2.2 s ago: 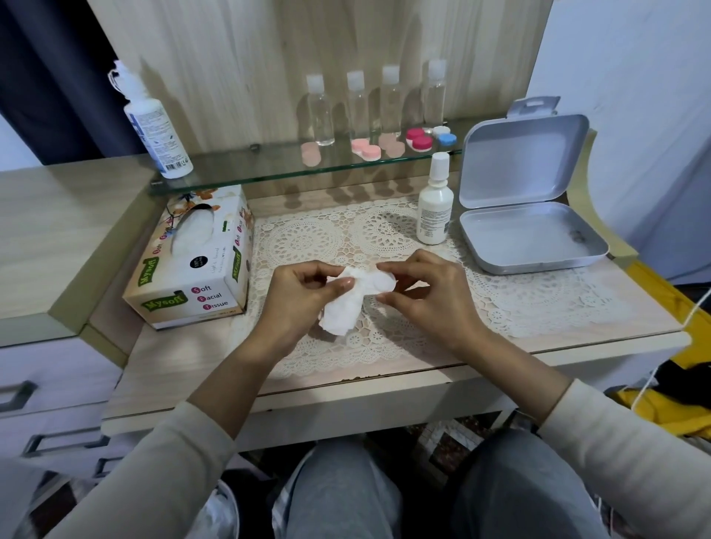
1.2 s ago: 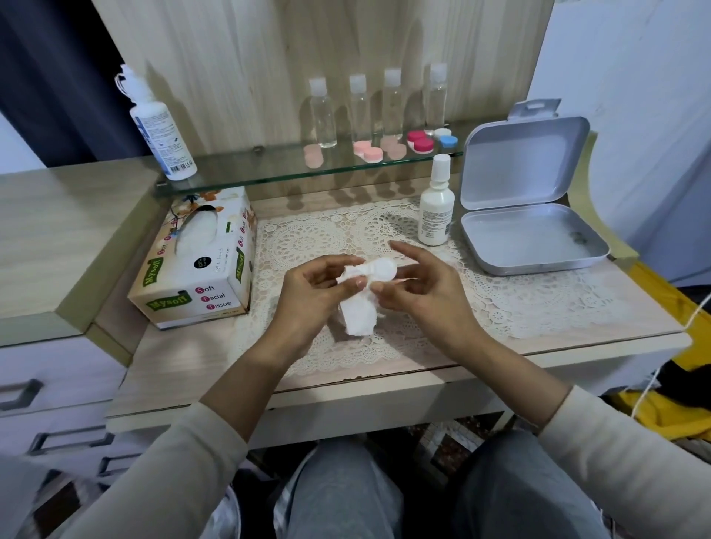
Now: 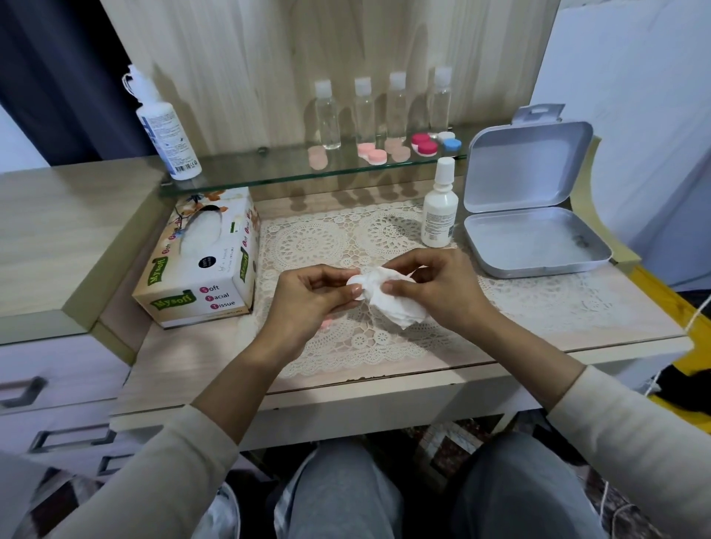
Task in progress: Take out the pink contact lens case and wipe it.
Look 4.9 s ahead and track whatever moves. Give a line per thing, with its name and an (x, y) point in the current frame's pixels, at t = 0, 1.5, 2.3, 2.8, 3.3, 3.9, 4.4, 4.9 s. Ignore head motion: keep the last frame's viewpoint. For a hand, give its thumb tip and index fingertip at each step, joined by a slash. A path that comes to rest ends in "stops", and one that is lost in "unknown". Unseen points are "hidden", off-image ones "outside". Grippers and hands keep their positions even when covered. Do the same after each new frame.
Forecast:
white tissue: (394, 298) (386, 286) (409, 292) (390, 311) (224, 466) (199, 527) outside outside
white contact lens case base: (360, 284) (357, 286) (364, 300) (358, 310) stops
left hand: (359, 292)/(360, 275) (358, 281)/(357, 274) (363, 308)/(362, 290) (336, 309)/(333, 283) (91, 521)/(94, 500) outside outside outside
right hand: (379, 290)/(380, 269) (381, 270)/(396, 276) (406, 277)/(410, 269) (390, 301)/(382, 293) (193, 478)/(177, 471) (168, 529)/(167, 528) outside/(179, 529) outside

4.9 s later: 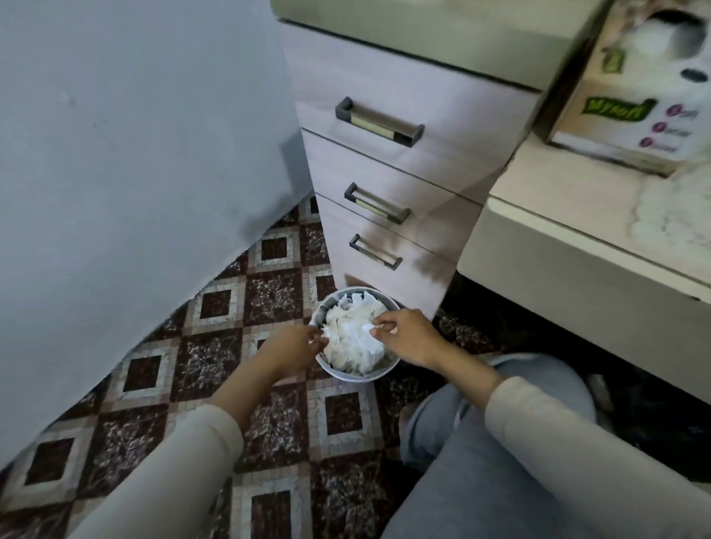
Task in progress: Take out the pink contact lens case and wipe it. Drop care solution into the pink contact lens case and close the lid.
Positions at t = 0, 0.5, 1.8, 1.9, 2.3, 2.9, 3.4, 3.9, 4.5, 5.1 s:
left hand: (327, 335)/(323, 333) (481, 286)/(459, 251) outside outside outside outside outside outside outside outside
right hand: (369, 331)/(372, 323) (507, 266)/(492, 238) outside outside outside outside outside outside outside outside

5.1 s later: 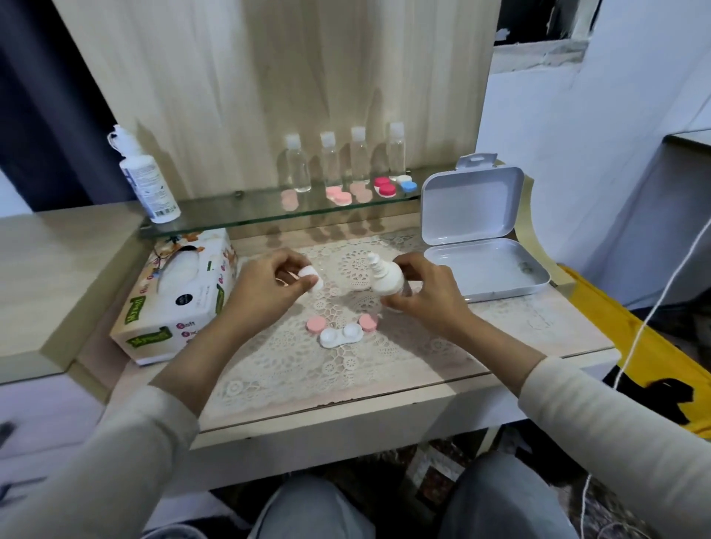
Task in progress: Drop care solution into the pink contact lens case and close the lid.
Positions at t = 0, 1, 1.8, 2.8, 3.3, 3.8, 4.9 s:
small white solution bottle: (389, 282) (380, 290) (368, 308) (364, 306) (366, 306) (387, 303) (388, 303)
white bottle cap: (311, 278) (272, 331) hidden hidden hidden hidden hidden
left hand: (314, 274)/(311, 262) (288, 337)/(278, 309) (334, 341)/(321, 325) stops
right hand: (382, 300)/(392, 266) (384, 307)/(375, 271) (387, 316)/(363, 286) (382, 307)/(357, 285) (377, 311)/(357, 284) (407, 309)/(380, 283) (409, 310)/(383, 285)

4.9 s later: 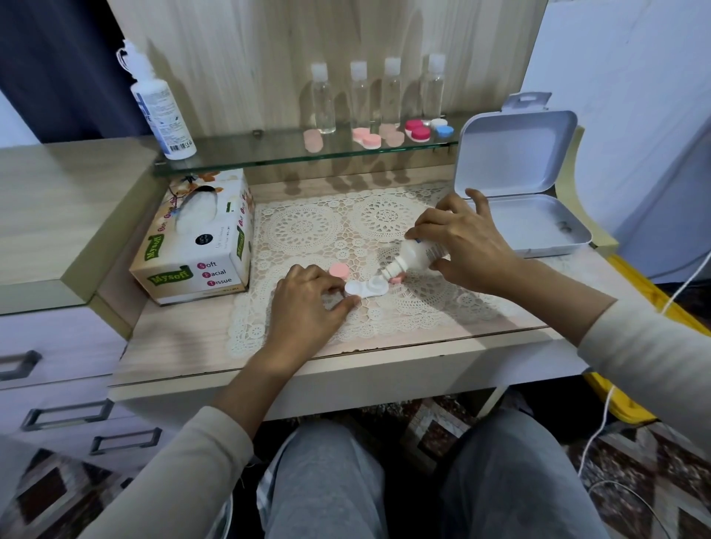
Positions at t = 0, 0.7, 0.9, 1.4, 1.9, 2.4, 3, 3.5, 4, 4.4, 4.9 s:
small white solution bottle: (418, 255) (425, 231) (426, 246) (429, 254) (429, 253) (428, 253) (428, 254) (429, 254) (437, 241) (438, 202) (437, 206)
white bottle cap: hidden (304, 283) (302, 285) (418, 178) (442, 186) (442, 192) (441, 200) (440, 200) (445, 193) (449, 154) (444, 160)
left hand: (358, 291)/(343, 277) (323, 281)/(322, 249) (303, 288)/(315, 264) (423, 189)/(422, 161) (446, 195)/(449, 168) (447, 203)/(449, 173) (445, 212)/(444, 163) (450, 211)/(440, 162) (368, 236)/(367, 223) (317, 287)/(300, 258) (317, 287)/(301, 258)
right hand: (438, 264)/(413, 235) (413, 250)/(423, 214) (414, 255)/(425, 227) (419, 260)/(428, 230) (419, 259)/(429, 228) (418, 259)/(429, 228) (418, 259)/(428, 231) (418, 260)/(429, 231) (427, 248)/(442, 216) (425, 200)/(446, 186) (423, 206)/(448, 185)

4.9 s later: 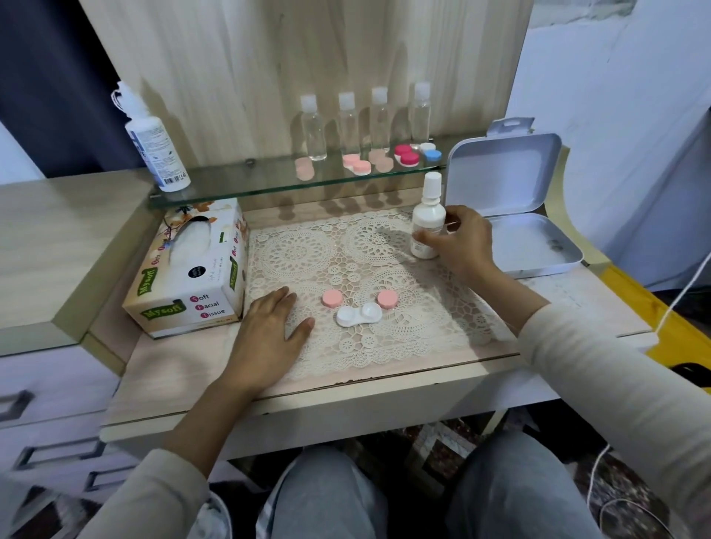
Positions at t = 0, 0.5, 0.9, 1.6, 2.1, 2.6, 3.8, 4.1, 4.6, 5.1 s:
pink lens case cap: (332, 298) (332, 298) (326, 301) (347, 314) stops
pink lens case cap: (387, 298) (387, 298) (387, 298) (387, 298) (387, 298) (387, 298) (372, 311) stops
left hand: (310, 314)/(295, 285) (322, 298)/(335, 267) (331, 302)/(333, 282) (359, 323)/(365, 292) (357, 320)/(346, 301) (354, 322)/(350, 302) stops
right hand: (414, 230)/(438, 208) (375, 302)/(375, 272) (363, 315)/(362, 293) (361, 317)/(361, 296) (359, 320)/(361, 299) (364, 317)/(360, 293) (363, 325)/(362, 300) (367, 318)/(368, 305) (365, 321)/(354, 304) (368, 322)/(364, 307)

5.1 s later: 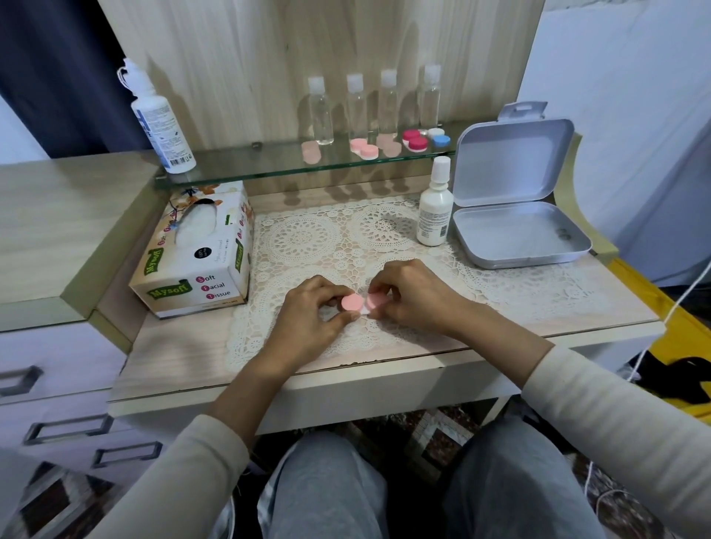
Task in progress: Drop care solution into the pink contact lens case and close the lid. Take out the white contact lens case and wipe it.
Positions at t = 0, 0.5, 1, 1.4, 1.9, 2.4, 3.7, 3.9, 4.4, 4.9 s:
white contact lens case base: (364, 306) (365, 304) (360, 296) (347, 220) (342, 145) (337, 153) stops
pink lens case cap: (352, 302) (354, 306) (352, 299) (340, 225) (342, 149) (338, 155) stops
pink lens case cap: (377, 299) (373, 291) (367, 286) (352, 207) (342, 134) (336, 145) stops
contact lens case with pink lids: (364, 149) (364, 149) (364, 149) (364, 149) (364, 149) (364, 149) (372, 156) (375, 169) (361, 295) (361, 306)
left hand: (358, 310)/(354, 288) (366, 318)/(353, 298) (357, 311)/(353, 288) (347, 234)/(343, 219) (354, 146)/(336, 136) (349, 151)/(328, 150) (379, 158)/(378, 137) (376, 174)/(378, 154) (350, 307)/(356, 287) (349, 312)/(354, 290)
right hand: (373, 307)/(369, 292) (388, 291)/(390, 265) (408, 292)/(409, 260) (399, 279)/(400, 254) (396, 279)/(397, 253) (396, 279)/(395, 253) (410, 282)/(409, 257) (410, 283)/(409, 258) (378, 291)/(376, 259) (369, 307)/(368, 288)

